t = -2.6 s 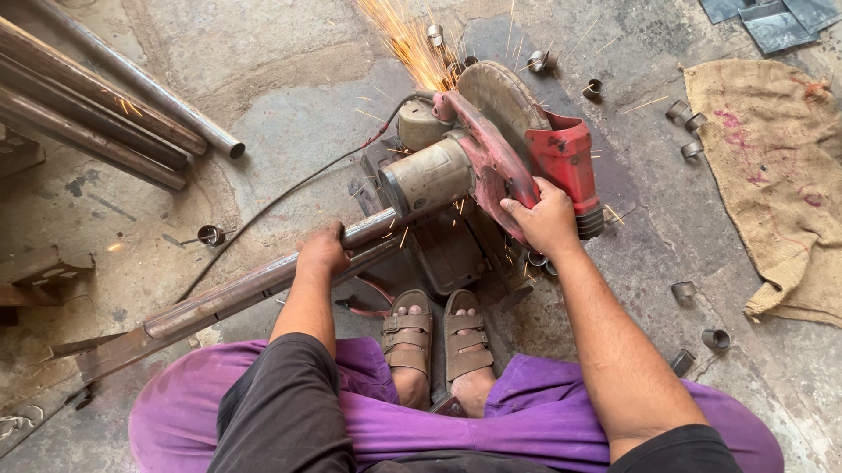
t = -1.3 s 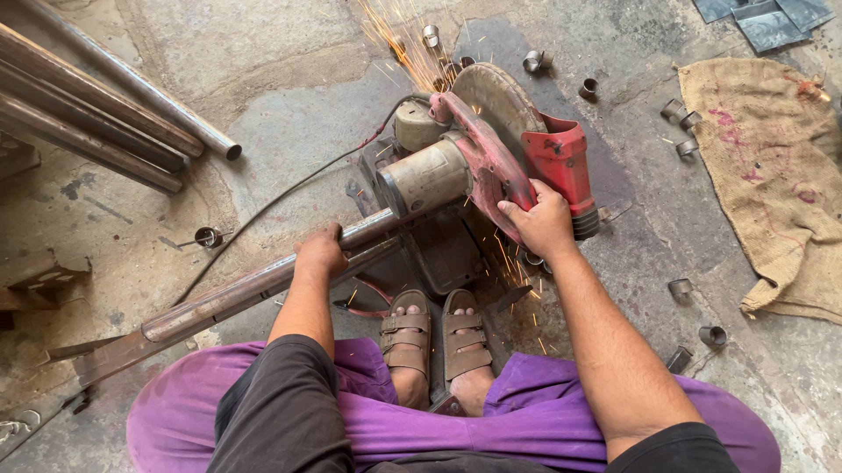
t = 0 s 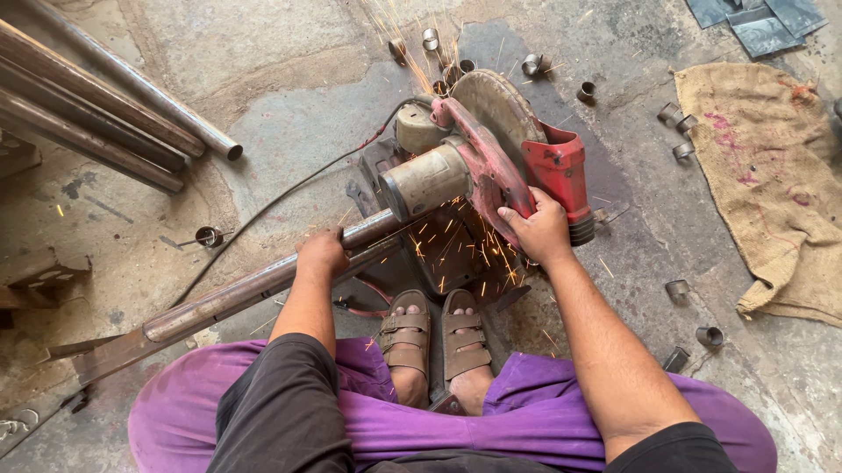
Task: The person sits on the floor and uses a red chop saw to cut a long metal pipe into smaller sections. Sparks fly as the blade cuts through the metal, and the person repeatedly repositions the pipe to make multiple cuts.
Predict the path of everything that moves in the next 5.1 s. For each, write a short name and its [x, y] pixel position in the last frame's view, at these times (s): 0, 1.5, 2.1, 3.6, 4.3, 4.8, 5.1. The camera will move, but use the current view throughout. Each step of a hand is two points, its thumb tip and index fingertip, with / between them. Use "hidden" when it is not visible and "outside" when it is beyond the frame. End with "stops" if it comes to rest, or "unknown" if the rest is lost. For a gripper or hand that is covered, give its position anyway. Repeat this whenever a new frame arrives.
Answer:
red chop saw: [487, 166] [486, 175] [487, 177] [483, 105] [479, 104] [485, 109] [485, 113]
left hand: [345, 254]/[341, 236] [349, 256]/[341, 237] [349, 255]/[341, 236] [327, 253]/[327, 232] [323, 256]/[323, 236] [337, 258]/[329, 236] [329, 260]/[333, 233]
right hand: [502, 210]/[512, 194] [503, 223]/[512, 207] [502, 225]/[513, 211] [485, 111]/[497, 107] [484, 111]/[496, 108] [486, 116]/[497, 113] [487, 120]/[498, 118]

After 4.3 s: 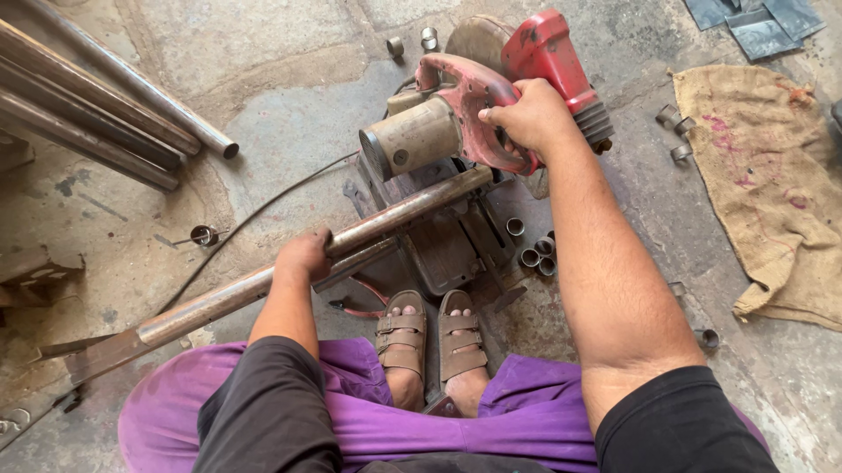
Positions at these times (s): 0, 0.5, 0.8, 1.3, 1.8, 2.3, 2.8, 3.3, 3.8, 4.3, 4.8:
red chop saw: [479, 110] [484, 115] [484, 119] [486, 124] [481, 138] [487, 155] [488, 160] stops
left hand: [325, 259]/[325, 239] [339, 261]/[332, 239] [332, 262]/[335, 236] [344, 265]/[337, 244] stops
right hand: [484, 117]/[495, 114] [485, 122]/[496, 119] [486, 125]/[497, 124] [489, 133]/[501, 130] [494, 158]/[508, 152] [500, 190]/[516, 178] [500, 197]/[516, 186] [501, 202]/[515, 188] stops

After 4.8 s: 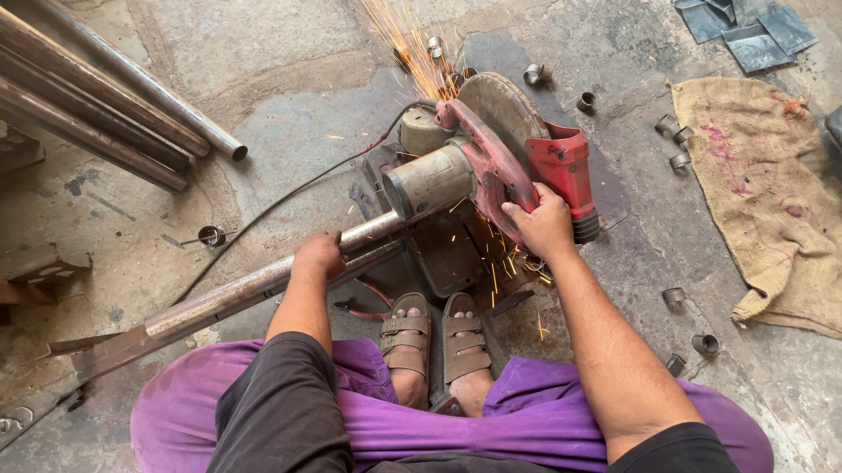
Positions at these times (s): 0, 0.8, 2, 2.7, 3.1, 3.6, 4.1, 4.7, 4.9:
red chop saw: [491, 166] [491, 167] [491, 170] [490, 175] [489, 178] [486, 144] [485, 104] stops
left hand: [345, 261]/[337, 239] [344, 260]/[337, 239] [344, 259]/[337, 241] [344, 258]/[337, 239] [344, 258]/[337, 238] [333, 260]/[331, 235] [319, 259]/[315, 237] [332, 255]/[340, 231] [337, 258]/[340, 231]
right hand: [505, 205]/[519, 193] [505, 207]/[518, 197] [505, 214]/[516, 203] [504, 219]/[516, 207] [503, 224]/[515, 212] [495, 161]/[507, 149] [480, 103]/[490, 101] stops

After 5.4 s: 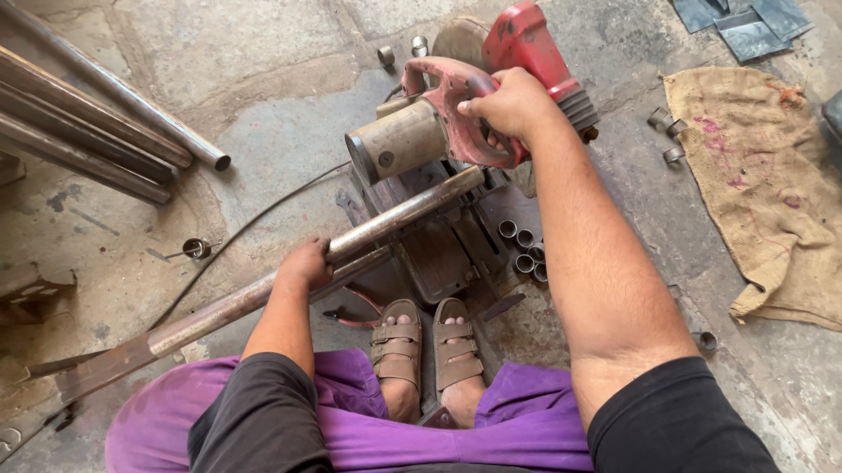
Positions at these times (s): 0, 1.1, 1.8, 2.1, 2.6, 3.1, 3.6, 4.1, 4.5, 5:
red chop saw: [468, 110] [467, 130] [470, 167] [470, 170] [473, 172] [476, 171] [478, 173] [478, 173] [477, 176] [479, 180]
right hand: [462, 110]/[470, 106] [473, 143]/[488, 138] [487, 200]/[504, 188] [488, 205]/[505, 192] [489, 208]/[507, 195] [490, 208]/[504, 194] [492, 207]/[504, 194] [493, 210]/[505, 196] stops

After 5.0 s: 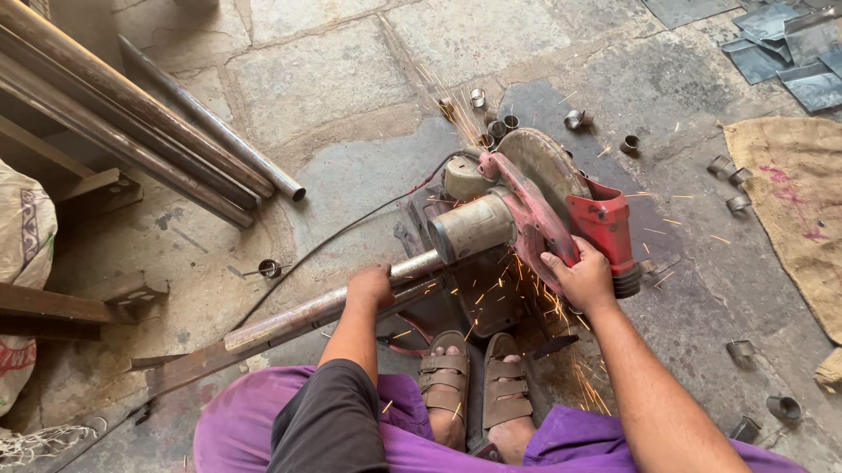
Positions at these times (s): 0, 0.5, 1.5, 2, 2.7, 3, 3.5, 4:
red chop saw: [530, 218] [529, 219] [531, 226] [532, 226] [530, 168] [528, 169] [524, 171] [520, 180]
left hand: [388, 293]/[387, 273] [385, 290]/[386, 274] [385, 292]/[387, 272] [383, 293]/[387, 271] [375, 292]/[373, 268] [376, 295]/[371, 272] [375, 289]/[369, 275] [375, 291]/[368, 281]
right hand: [544, 255]/[557, 240] [544, 259]/[556, 247] [544, 266]/[558, 250] [544, 264]/[559, 249] [528, 175]/[539, 172] [527, 174]/[539, 171] [525, 179]/[538, 176] [526, 197]/[544, 193]

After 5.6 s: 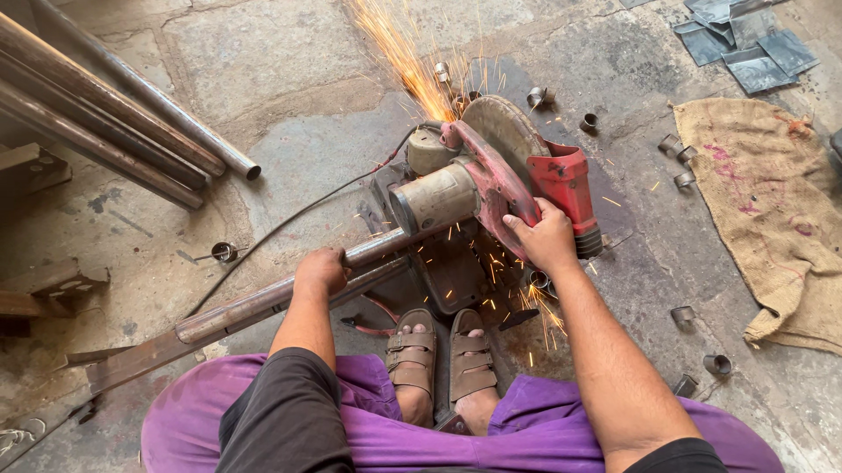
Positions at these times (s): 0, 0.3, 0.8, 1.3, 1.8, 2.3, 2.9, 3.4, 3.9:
right hand: [507, 218]/[521, 208] [507, 220]/[521, 208] [507, 221]/[522, 210] [509, 223]/[523, 214] [509, 225]/[522, 216] [509, 228]/[522, 218] [509, 232]/[521, 221] [509, 235]/[521, 225] [508, 240]/[522, 228]

